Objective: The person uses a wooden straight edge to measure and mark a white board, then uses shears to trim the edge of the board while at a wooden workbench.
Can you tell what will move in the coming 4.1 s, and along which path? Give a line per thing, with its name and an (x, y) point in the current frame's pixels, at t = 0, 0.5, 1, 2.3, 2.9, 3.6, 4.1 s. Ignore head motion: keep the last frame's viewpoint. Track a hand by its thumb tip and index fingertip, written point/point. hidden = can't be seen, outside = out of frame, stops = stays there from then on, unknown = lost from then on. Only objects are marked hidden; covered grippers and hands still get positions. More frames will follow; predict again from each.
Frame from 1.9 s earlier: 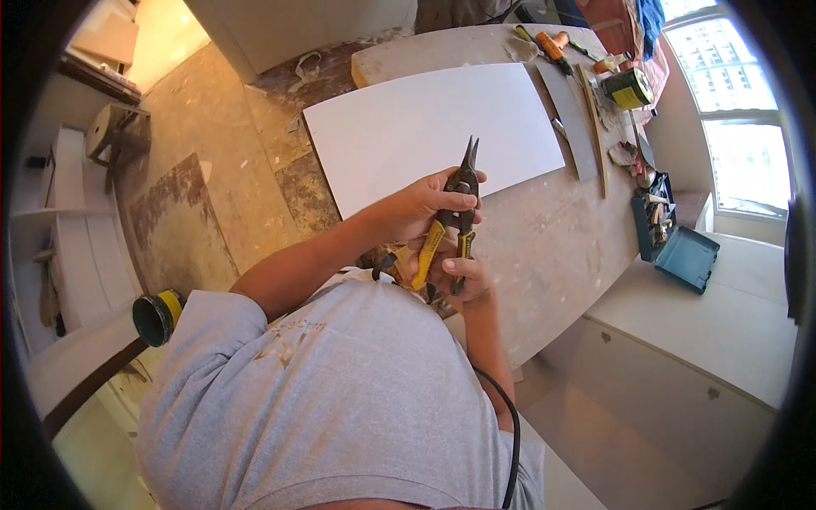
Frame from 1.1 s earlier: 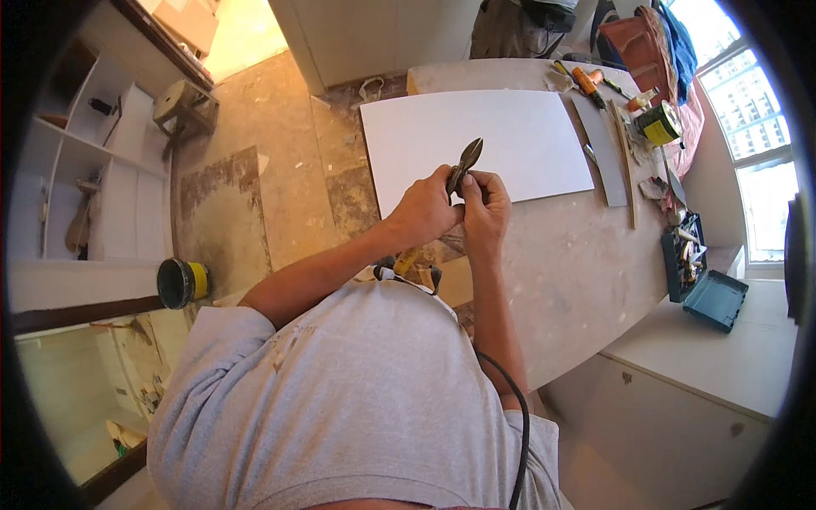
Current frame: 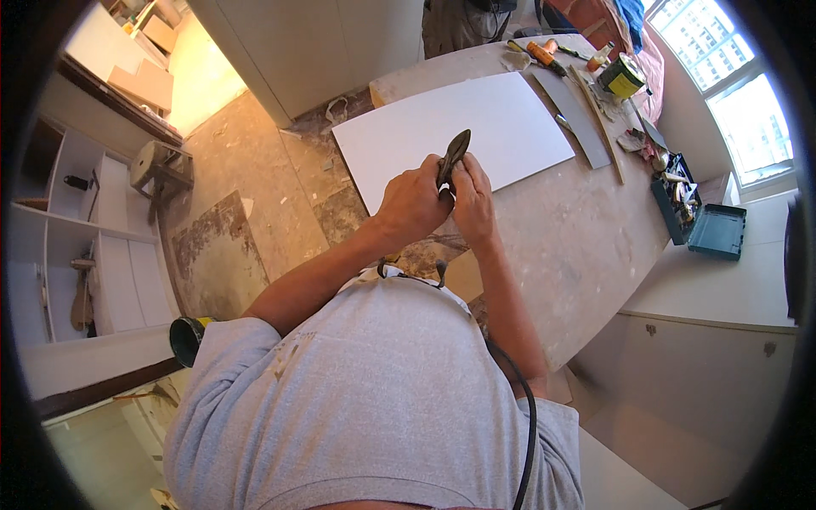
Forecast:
yellow-handled metal shears: (444, 178) (446, 180) (442, 183) (471, 156) (451, 162) (436, 157) (433, 164)
left hand: (446, 192)/(437, 170) (450, 197)/(440, 175) (451, 196)/(440, 182) (499, 170)/(483, 179) (461, 180)/(451, 177) (429, 177)/(423, 168) (426, 181)/(427, 165)
right hand: (456, 161)/(452, 168) (458, 163)/(448, 173) (459, 165)/(453, 176) (478, 193)/(471, 202) (463, 141)/(467, 154) (452, 137)/(450, 152) (443, 151)/(438, 158)

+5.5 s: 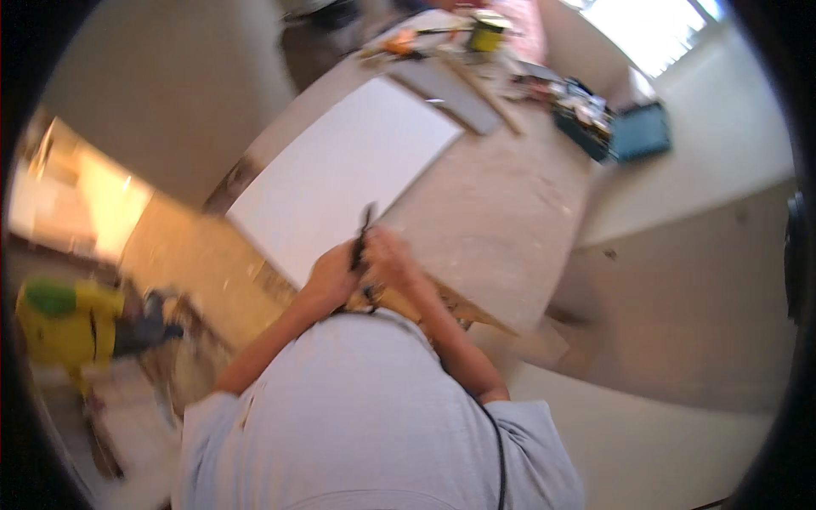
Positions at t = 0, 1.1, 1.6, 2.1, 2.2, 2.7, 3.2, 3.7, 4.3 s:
yellow-handled metal shears: (358, 251) (293, 258) (307, 258) (326, 322) (331, 324) (350, 318) stops
left hand: (367, 258)/(362, 246) (298, 253)/(310, 249) (306, 248)/(303, 242) (318, 303)/(313, 303) (320, 303)/(318, 303) (321, 300)/(323, 295) stops
right hand: (367, 237)/(368, 233) (312, 288)/(319, 285) (333, 290)/(338, 283) (347, 348)/(332, 323) (352, 351)/(337, 329) (367, 352)/(356, 319) stops

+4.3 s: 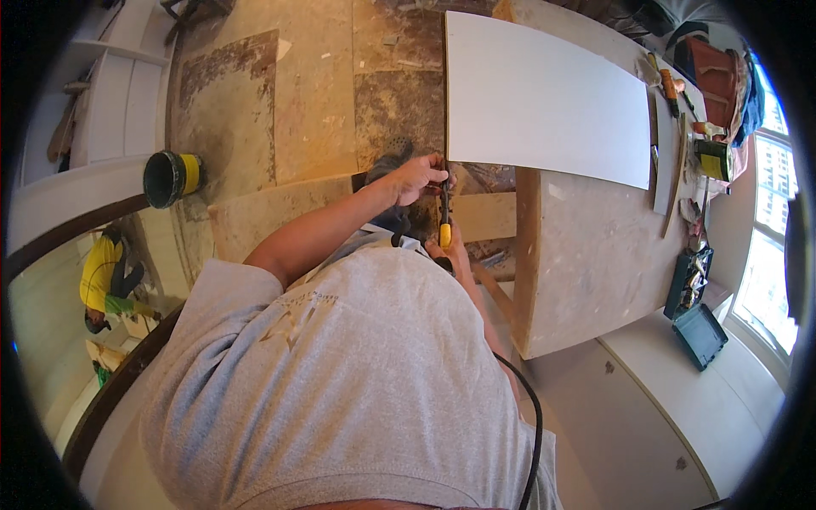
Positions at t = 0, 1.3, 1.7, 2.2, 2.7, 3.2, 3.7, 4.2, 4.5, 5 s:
yellow-handled metal shears: (445, 207) (540, 242) (528, 214) (525, 199) (512, 227) (519, 224) (521, 212) (571, 330) (591, 360) (528, 378)
white rectangular board: (552, 105) (552, 105) (550, 107) (559, 113) (565, 114) (585, 138) (584, 172) (617, 212) (605, 240) (566, 261)
left hand: (447, 170)/(451, 165) (451, 52)/(444, 49) (495, 24)/(473, 18) (495, 39)/(484, 41) (512, 39)/(506, 32) (580, 74)/(565, 62) (617, 158)/(618, 138) (628, 257)/(632, 244) (584, 316)/(596, 302) (516, 190)/(495, 202)
right hand: (428, 241)/(446, 215) (503, 255)/(514, 239) (494, 206)/(504, 199) (499, 179)/(503, 186) (491, 196)/(493, 201) (498, 195)/(499, 191) (500, 190)/(496, 185) (539, 284)/(564, 288) (561, 336)/(580, 326) (508, 366)/(518, 347)

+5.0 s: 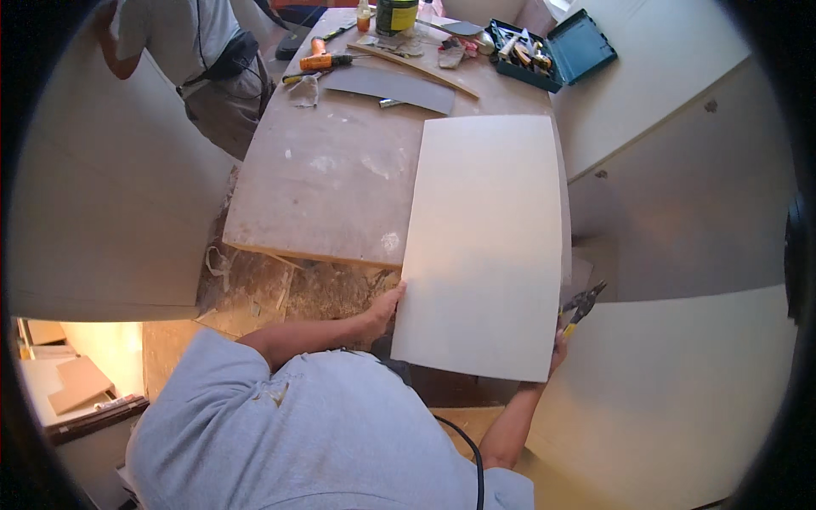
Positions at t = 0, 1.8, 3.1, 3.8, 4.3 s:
yellow-handled metal shears: (579, 310) (440, 330) (408, 375) (386, 382) (378, 377)
white rectangular board: (485, 236) (386, 243) (358, 253) stops
left hand: (409, 282)/(417, 297) (291, 278)/(293, 281) (338, 335)/(342, 337) stops
right hand: (560, 329)/(549, 313) (429, 314)/(413, 304) (400, 397)/(399, 385) (398, 411)/(395, 398) (392, 406)/(382, 383)

